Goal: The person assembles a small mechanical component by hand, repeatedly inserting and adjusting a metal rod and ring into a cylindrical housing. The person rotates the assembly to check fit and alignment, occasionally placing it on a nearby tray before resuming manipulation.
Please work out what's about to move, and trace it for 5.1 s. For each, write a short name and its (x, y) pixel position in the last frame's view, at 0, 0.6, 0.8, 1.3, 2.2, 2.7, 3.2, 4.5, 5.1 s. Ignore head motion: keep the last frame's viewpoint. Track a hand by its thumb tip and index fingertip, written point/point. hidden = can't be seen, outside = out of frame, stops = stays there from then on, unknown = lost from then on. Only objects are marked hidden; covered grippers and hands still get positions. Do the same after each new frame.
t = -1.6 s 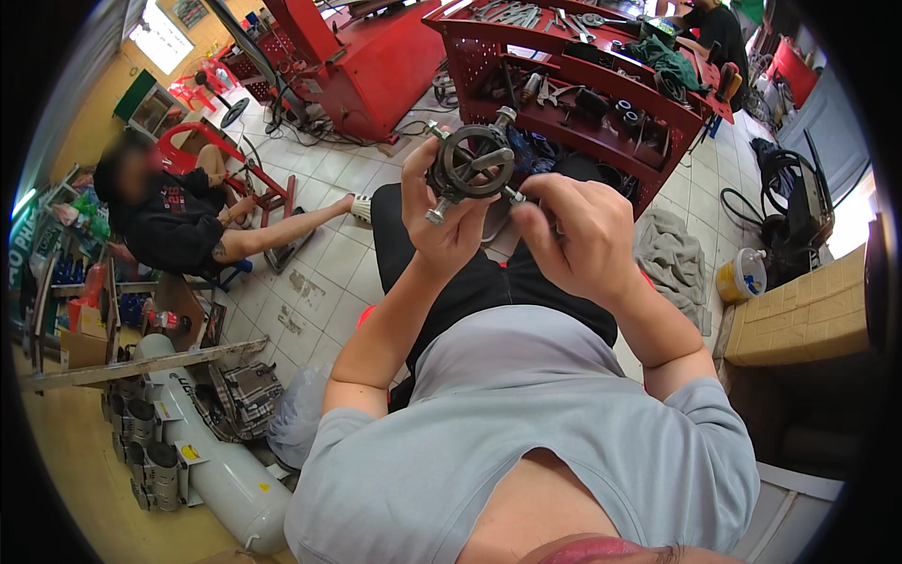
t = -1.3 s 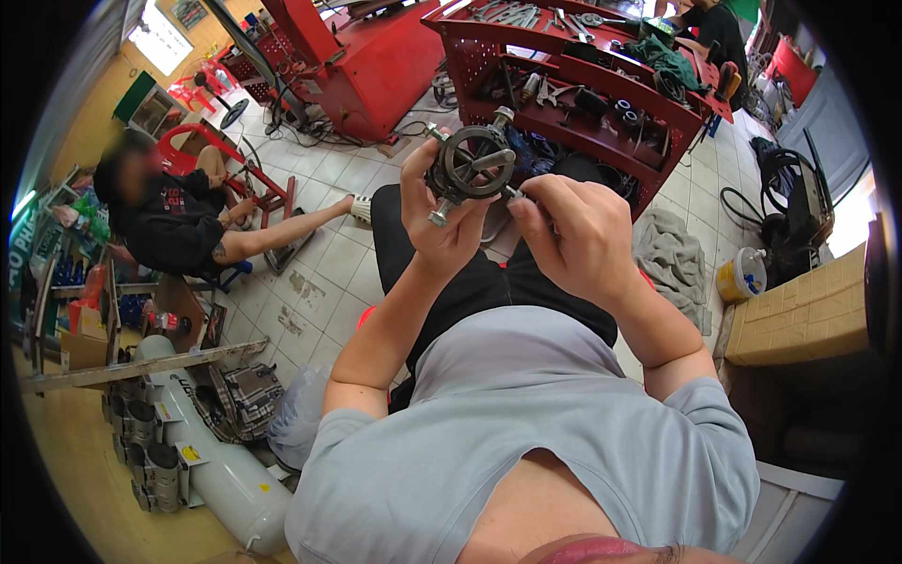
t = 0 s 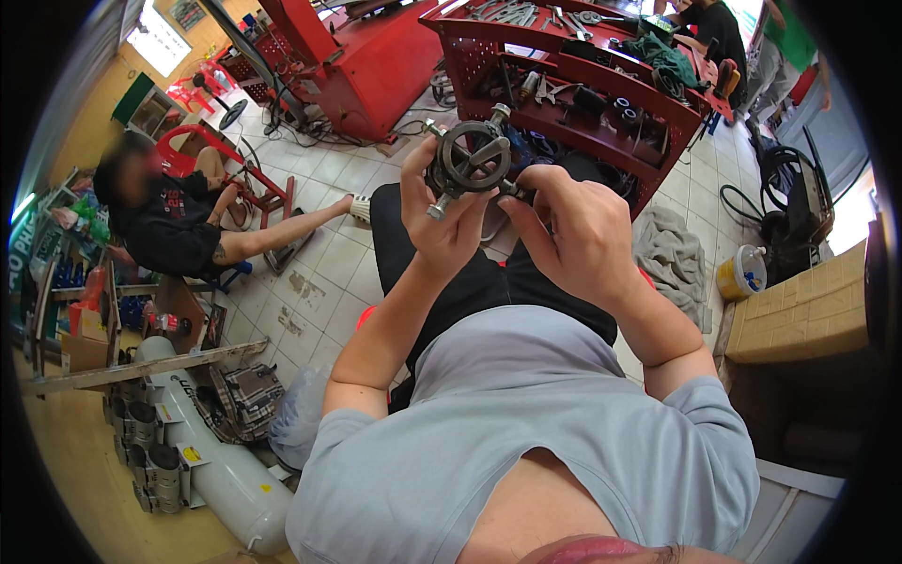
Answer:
metal puller with bolts and threaded rod: (472, 159) (472, 154) (472, 154) (472, 153) (467, 158) (455, 149) (453, 145) (463, 140) (480, 147)
left hand: (492, 188)/(494, 182) (491, 184)/(488, 180) (490, 184)/(488, 181) (491, 183)/(488, 181) (483, 186)/(480, 181) (473, 178)/(470, 175) (475, 178)/(463, 165) (485, 176)/(438, 162) (498, 182)/(451, 183)
right hand: (508, 205)/(527, 188) (513, 197)/(531, 191) (513, 196)/(532, 192) (511, 197)/(534, 198) (504, 201)/(515, 188) (492, 218)/(507, 167) (500, 218)/(503, 169) (507, 210)/(515, 171) (511, 193)/(522, 168)

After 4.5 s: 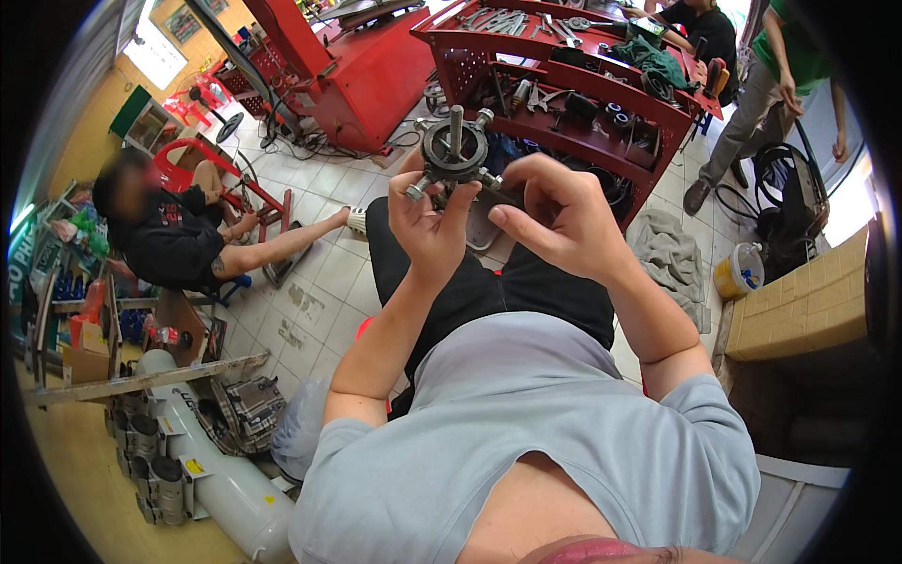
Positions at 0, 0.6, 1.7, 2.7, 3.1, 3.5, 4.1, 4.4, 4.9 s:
metal puller with bolts and threaded rod: (454, 152) (470, 159) (483, 167) (484, 179) (486, 179) (486, 178) (487, 178) (487, 177) (475, 177)
left hand: (476, 188)/(430, 175) (490, 193)/(443, 195) (495, 188)/(473, 173) (527, 221)/(524, 207) (524, 217)/(519, 213) (525, 216)/(519, 206) (527, 219)/(518, 199) (527, 218)/(517, 199) (511, 200)/(503, 194)
right hand: (498, 220)/(505, 181) (501, 203)/(512, 178) (509, 187)/(521, 172) (511, 193)/(521, 185) (513, 188)/(522, 177) (514, 187)/(523, 178) (516, 194)/(522, 181) (515, 193)/(524, 181) (450, 361)/(483, 339)

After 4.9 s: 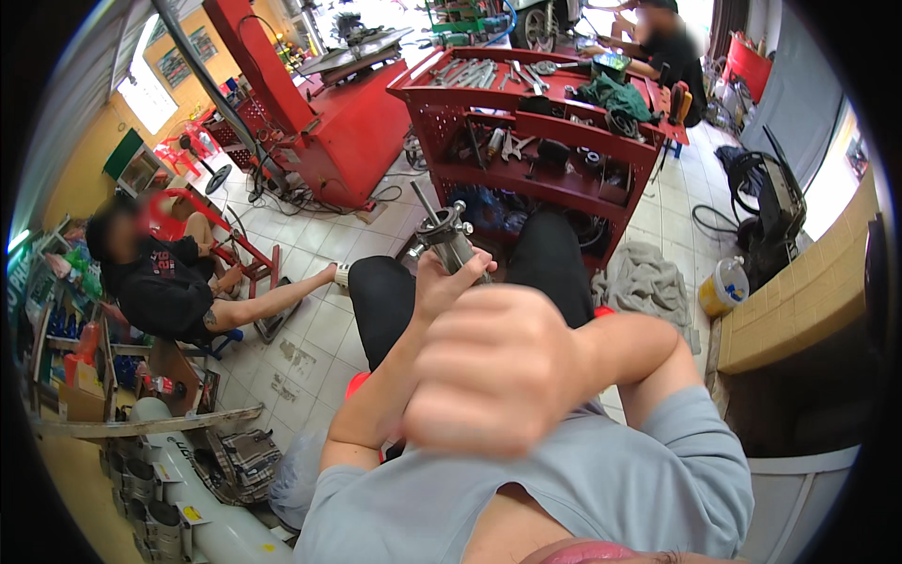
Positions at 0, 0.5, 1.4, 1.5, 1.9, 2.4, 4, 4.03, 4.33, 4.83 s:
metal puller with bolts and threaded rod: (447, 237) (445, 242) (458, 225) (457, 224) (469, 216) (453, 220) (398, 174) (399, 171) (406, 172) (428, 226)
small metal nut: hidden hidden hidden hidden hidden (469, 301) (450, 158) (451, 154) (468, 145) (503, 132)
left hand: (482, 255)/(474, 250) (475, 256)/(468, 248) (458, 204)/(461, 211) (458, 207)/(460, 212) (478, 210)/(482, 214) (450, 206)/(463, 214) (417, 183)/(426, 152) (420, 184)/(430, 151) (443, 195)/(447, 146) (480, 233)/(486, 180)
right hand: (425, 412)/(450, 392) (401, 522)/(457, 507) (488, 233)/(495, 227) (490, 241)/(495, 236) (490, 284)/(489, 280) (468, 302)/(469, 298) (451, 151)/(448, 148) (452, 148)/(449, 145) (472, 140)/(464, 135) (515, 135)/(497, 123)

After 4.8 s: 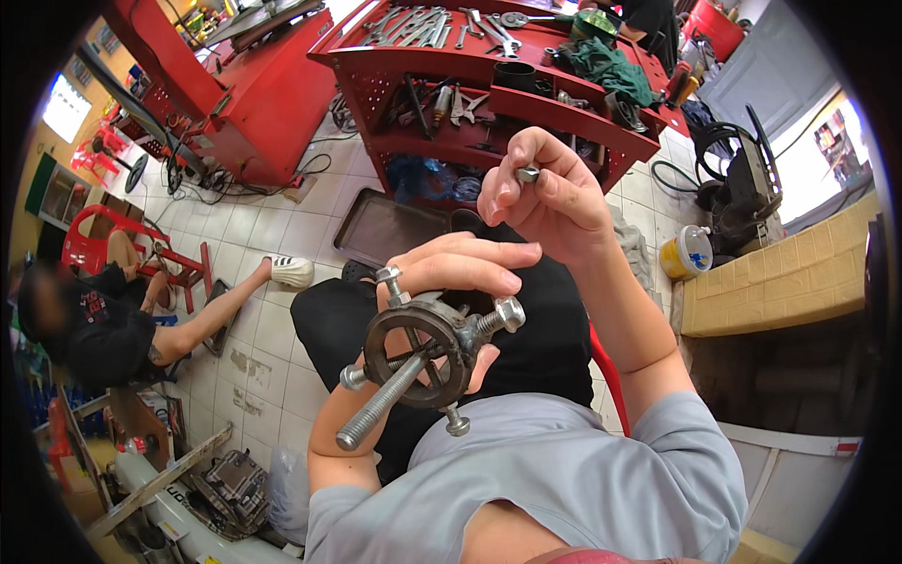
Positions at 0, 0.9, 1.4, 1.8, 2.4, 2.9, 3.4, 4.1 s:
metal puller with bolts and threaded rod: (420, 352) (445, 303) (467, 349) (455, 384) (473, 357) (483, 337) (489, 362) (492, 362)
small metal nut: (527, 175) (475, 280) (528, 399) (533, 422) (541, 403) (525, 394) (526, 430) (550, 452)
left hand: (493, 345)/(509, 279) (478, 332)/(471, 309) (499, 376)/(498, 347) (497, 399)/(487, 367) (509, 378)/(495, 341) (512, 365)/(491, 313) (517, 389)/(498, 335) (515, 389)/(496, 334)
right hand: (548, 184)/(517, 156) (494, 289)/(467, 272) (536, 387)/(531, 400) (499, 424)/(482, 439) (503, 419)/(492, 421) (532, 384)/(536, 377) (533, 418)/(549, 420) (556, 435)/(564, 445)

